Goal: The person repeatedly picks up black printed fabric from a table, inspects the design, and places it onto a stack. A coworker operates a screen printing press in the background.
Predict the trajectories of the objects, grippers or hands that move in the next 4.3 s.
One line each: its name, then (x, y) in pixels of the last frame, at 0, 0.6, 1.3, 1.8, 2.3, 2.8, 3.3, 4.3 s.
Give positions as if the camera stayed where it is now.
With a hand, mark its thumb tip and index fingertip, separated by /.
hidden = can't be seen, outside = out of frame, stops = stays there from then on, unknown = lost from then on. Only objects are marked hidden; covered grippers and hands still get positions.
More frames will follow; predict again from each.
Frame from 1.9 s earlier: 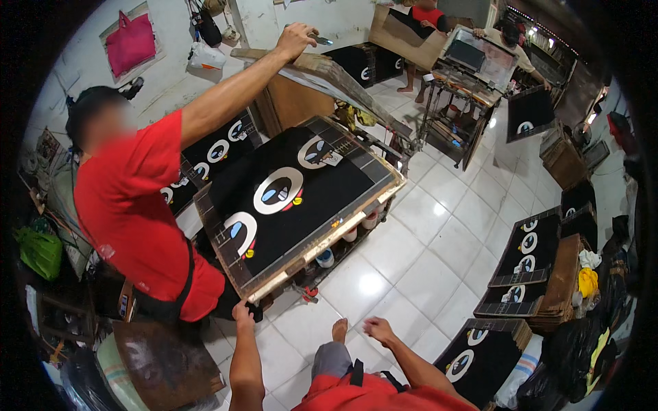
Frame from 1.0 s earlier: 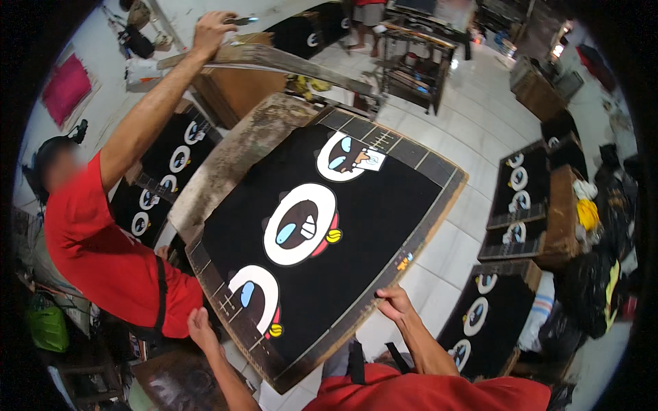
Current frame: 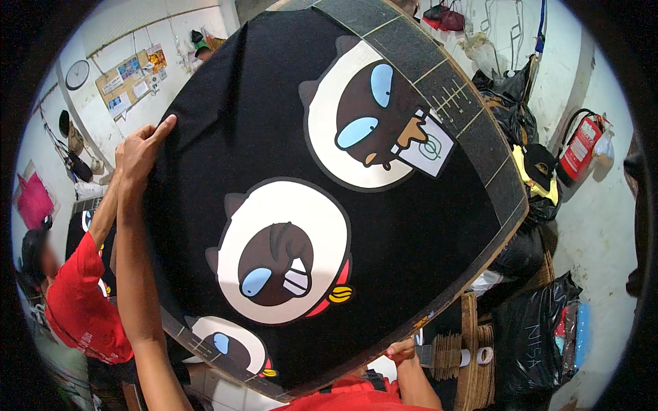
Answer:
board with black cat-print fabric: (314, 211) (323, 193) (327, 164) (338, 275) (375, 318) (396, 379) (400, 394) (415, 398)
left hand: (170, 120)/(162, 144) (167, 120)/(157, 145) (220, 79)/(200, 95) (370, 299)/(362, 280) (362, 341)/(365, 316) (271, 381)/(263, 370) (281, 375)/(277, 369) (259, 383)/(256, 381)
right hand: (390, 355)/(383, 321) (385, 352)/(374, 317) (356, 347)/(355, 340) (371, 315)/(377, 301) (386, 360)/(387, 356) outside/(394, 410) outside outside

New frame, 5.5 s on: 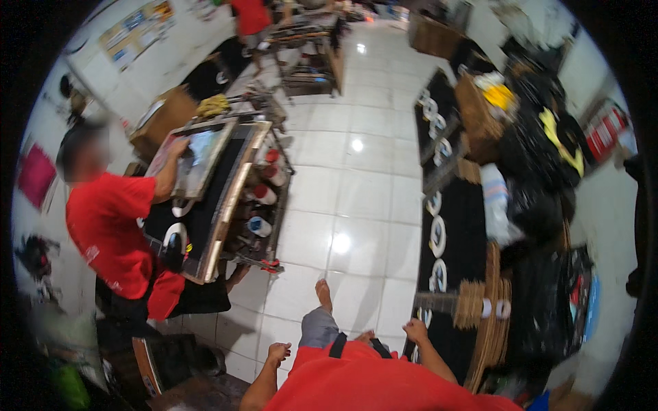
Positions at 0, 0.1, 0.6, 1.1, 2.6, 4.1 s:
board with black cat-print fabric: (200, 206) (200, 206) (200, 206) (200, 206) (211, 207) (377, 126)
left hand: (290, 344)/(289, 348) (290, 343)/(289, 347) (275, 272)/(275, 275) (290, 315)/(290, 319) (176, 316)/(180, 320) (230, 38)/(218, 61)
right hand: (404, 328)/(409, 328) (408, 324)/(413, 324) (388, 289)/(390, 290) (411, 296)/(411, 299) (262, 224)/(260, 221) (400, 285)/(397, 255)

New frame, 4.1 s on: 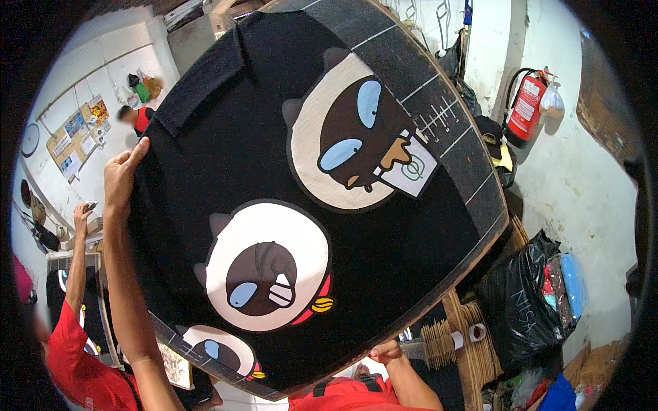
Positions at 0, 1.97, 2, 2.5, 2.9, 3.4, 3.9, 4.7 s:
board with black cat-print fabric: (303, 211) (308, 272) (312, 273) (374, 300) (388, 287) (394, 282) (393, 280) (404, 287)
left hand: (144, 141)/(137, 167) (297, 259)/(289, 239) (293, 262)/(285, 244) (263, 400)/(263, 404) outside outside outside (287, 394)/(288, 397)
right hand: (374, 354)/(361, 327) (333, 281)/(337, 277) (335, 283)/(341, 279) (388, 304)/(392, 300) (401, 292)/(406, 287) (404, 286)/(408, 285) (403, 286)/(408, 283) (384, 347)/(390, 347)

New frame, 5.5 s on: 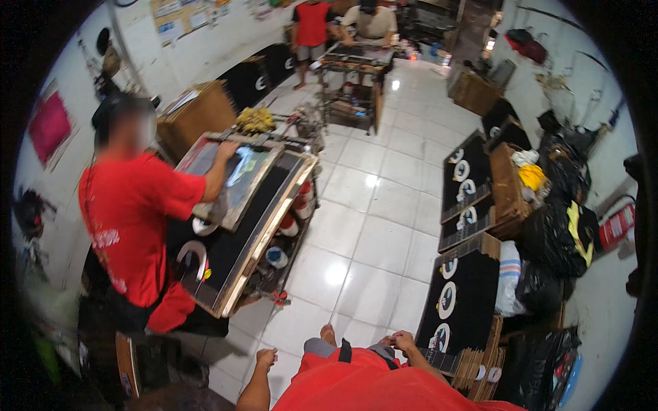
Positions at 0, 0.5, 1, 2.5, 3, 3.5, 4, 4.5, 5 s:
board with black cat-print fabric: (236, 226) (236, 226) (236, 226) (236, 232) (221, 221) (228, 217) (332, 249) (397, 222) (438, 230)
left hand: (278, 350)/(277, 353) (276, 335)/(275, 337) (262, 337)/(262, 339) (228, 323)/(229, 324) (209, 329)/(211, 333) (222, 325)/(227, 332) (216, 284)/(209, 279) (266, 87)/(234, 116) (391, 65)/(334, 116)
right hand: (390, 338)/(391, 337) (398, 343)/(398, 345) (411, 341)/(409, 343) (400, 332)/(399, 332) (270, 258)/(268, 258) (267, 240)/(266, 232) (402, 335)/(403, 321) (420, 389)/(421, 358) (396, 385)/(395, 370)

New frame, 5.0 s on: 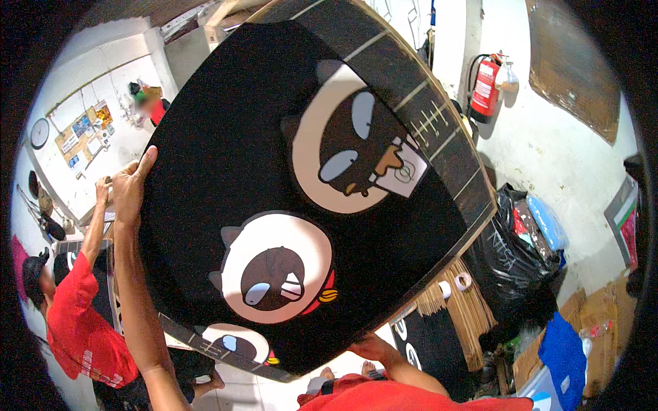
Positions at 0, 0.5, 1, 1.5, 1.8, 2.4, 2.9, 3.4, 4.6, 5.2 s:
board with black cat-print fabric: (298, 211) (316, 243) (312, 287) (324, 289) (339, 296) (369, 327) (410, 347) (422, 339) (424, 347) (386, 336)
left hand: (154, 148)/(151, 176) (279, 194)/(237, 184) (301, 276)/(264, 253) (311, 283)/(278, 258) (330, 281)/(300, 257) (333, 342)/(325, 320) outside outside outside (260, 387)/(262, 389)
right hand: (350, 346)/(341, 335) (495, 251)/(473, 218) (371, 326)/(369, 328) (404, 271)/(432, 267) (378, 304)/(384, 279) (388, 354)/(389, 350) (411, 380)/(413, 378) (422, 384)/(424, 381) (420, 376)/(424, 374) (403, 358)/(406, 357)

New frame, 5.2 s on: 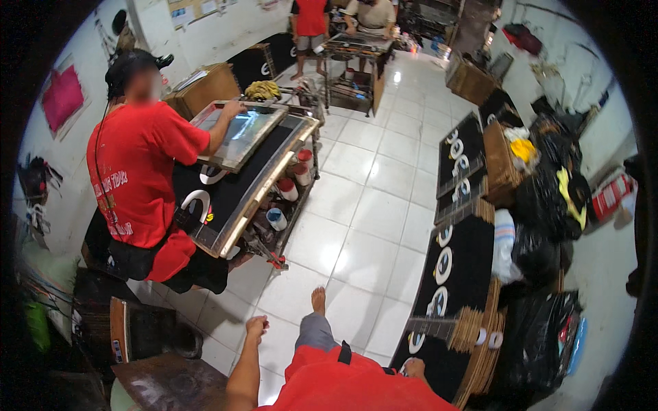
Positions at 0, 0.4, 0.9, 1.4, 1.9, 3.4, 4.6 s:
board with black cat-print fabric: (242, 180) (230, 175) (220, 161) (233, 171) (329, 176) (448, 161) (472, 186)
left hand: (266, 315)/(266, 318) (221, 278)/(222, 282) (209, 272)/(208, 278) (202, 278)/(204, 284) (220, 158)/(213, 155) (364, 29)/(347, 42) (431, 53)/(406, 56)
right hand: (405, 365)/(407, 366) (393, 315)/(393, 314) (286, 238)/(289, 235) (278, 205)/(274, 198) (382, 275)/(384, 262) (401, 309)/(404, 291) (379, 301)/(389, 298)

